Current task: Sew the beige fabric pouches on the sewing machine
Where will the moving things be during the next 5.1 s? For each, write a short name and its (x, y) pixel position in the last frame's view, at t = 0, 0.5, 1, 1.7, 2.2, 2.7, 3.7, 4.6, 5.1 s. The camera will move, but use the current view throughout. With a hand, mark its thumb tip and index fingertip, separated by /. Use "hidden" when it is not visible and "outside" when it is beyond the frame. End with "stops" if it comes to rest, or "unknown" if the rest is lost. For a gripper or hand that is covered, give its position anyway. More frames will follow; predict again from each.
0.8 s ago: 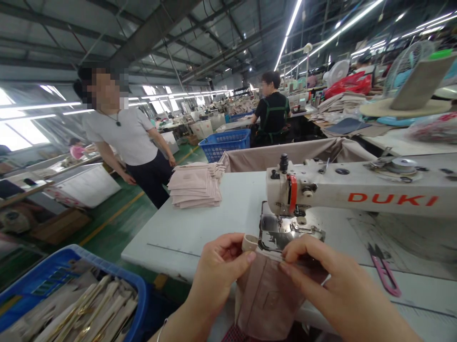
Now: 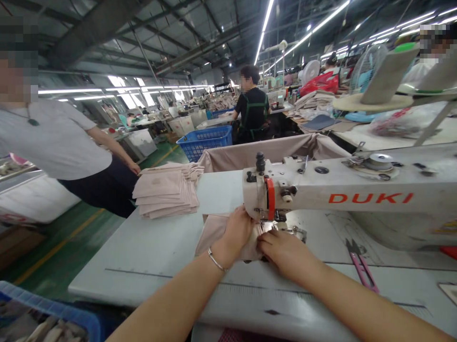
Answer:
beige fabric pouch: (227, 237) (231, 238) (230, 241) (231, 241) (233, 240) (231, 237) (232, 239) (234, 231) (233, 226)
left hand: (256, 219)/(258, 218) (256, 237)/(264, 231) (258, 239)/(266, 234) (266, 267)/(266, 239) (253, 247)/(263, 236) (250, 251)/(264, 235) (262, 262)/(271, 250) (262, 258)/(270, 257) (261, 253)/(267, 251)
right hand: (266, 252)/(262, 254) (271, 259)/(261, 256) (273, 264)/(262, 259) (293, 267)/(268, 257) (277, 249)/(275, 243) unknown

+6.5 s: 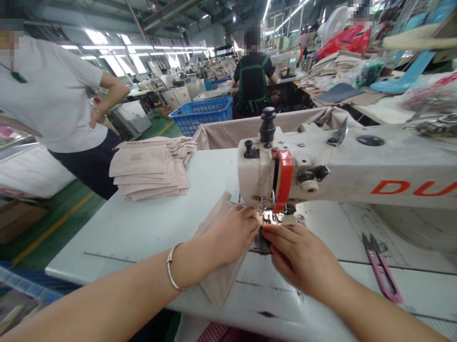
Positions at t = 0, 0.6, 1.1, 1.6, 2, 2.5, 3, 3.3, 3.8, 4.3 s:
beige fabric pouch: (223, 247) (236, 262) (234, 262) (233, 257) (235, 256) (235, 255) (232, 255) (235, 256) (236, 255) (237, 236)
left hand: (263, 233)/(265, 231) (220, 248)/(226, 237) (228, 324)/(232, 289) (239, 313)/(253, 310) (245, 329)/(256, 320) (243, 327)/(255, 319) (239, 328)/(252, 315) (252, 333)/(249, 333) (263, 255)/(269, 234) (254, 288)/(264, 282)
right hand: (276, 249)/(261, 235) (270, 250)/(262, 239) (277, 332)/(268, 331) (267, 340)/(255, 327) outside/(260, 340) (268, 338)/(261, 335) (269, 341)/(259, 333) outside/(260, 324) (278, 317)/(263, 319) (279, 294)/(262, 283)

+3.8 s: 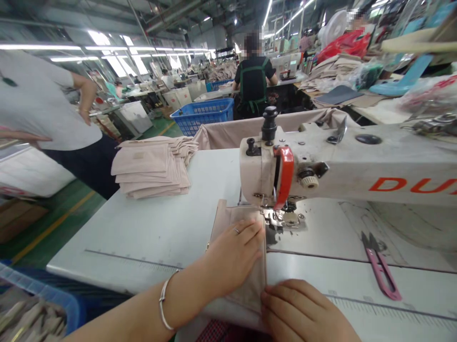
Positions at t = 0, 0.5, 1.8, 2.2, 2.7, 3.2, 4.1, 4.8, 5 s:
beige fabric pouch: (237, 252) (238, 234) (234, 188) (231, 188) (224, 230) (228, 247) (228, 215) stops
left hand: (264, 253)/(269, 232) (255, 285)/(265, 279) (256, 212)/(261, 214) (256, 214)/(261, 215) (261, 238)/(265, 229) (259, 279)/(275, 256) (260, 243)/(265, 235) (260, 239)/(265, 233) (261, 236)/(265, 237)
right hand: (278, 312)/(264, 314) (279, 289)/(262, 280) (270, 243)/(261, 234) (269, 242)/(259, 235) (276, 248)/(263, 242) (283, 254)/(270, 258) (280, 242)/(264, 230) (277, 237)/(277, 240) (275, 240)/(268, 242)

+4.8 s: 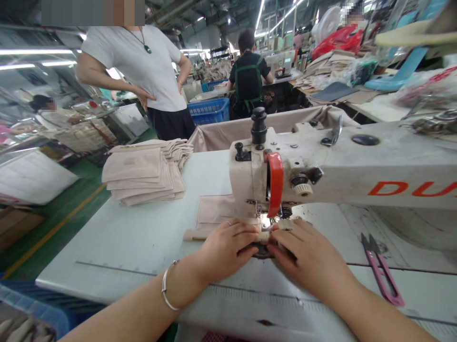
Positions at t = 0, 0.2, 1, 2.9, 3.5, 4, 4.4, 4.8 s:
beige fabric pouch: (225, 218) (224, 217) (225, 206) outside hidden hidden hidden hidden
beige fabric pouch: (133, 162) (133, 162) (133, 162) (133, 162) (130, 162) (107, 167) (201, 292) (213, 309)
left hand: (257, 245)/(263, 239) (258, 242)/(263, 242) (256, 223)/(261, 224) outside (161, 174)/(159, 165) (139, 182)/(152, 181) (221, 264)/(217, 240) (217, 272)/(220, 265)
right hand: (274, 243)/(274, 245) (272, 246)/(265, 247) (276, 233)/(264, 228) unknown

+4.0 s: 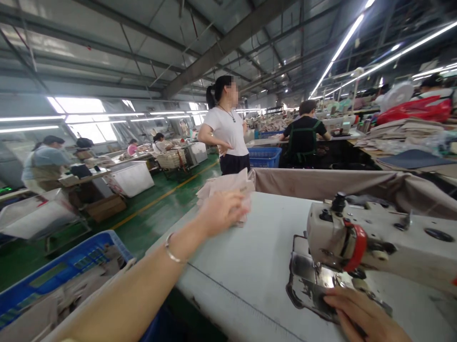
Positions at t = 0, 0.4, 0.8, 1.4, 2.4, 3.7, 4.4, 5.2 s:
beige fabric pouch: (225, 195) (261, 319) (282, 334) outside (281, 260) (283, 269) (286, 270) (288, 271)
left hand: (243, 209)/(245, 209) (278, 303)/(274, 276) (281, 304)/(284, 298) (303, 318)/(302, 309) unknown
right hand: (337, 315)/(327, 298) (307, 335)/(300, 315) (316, 332)/(311, 335) outside (324, 301)/(311, 290) (329, 325)/(312, 301) (347, 300)/(350, 304) (334, 329)/(330, 335)

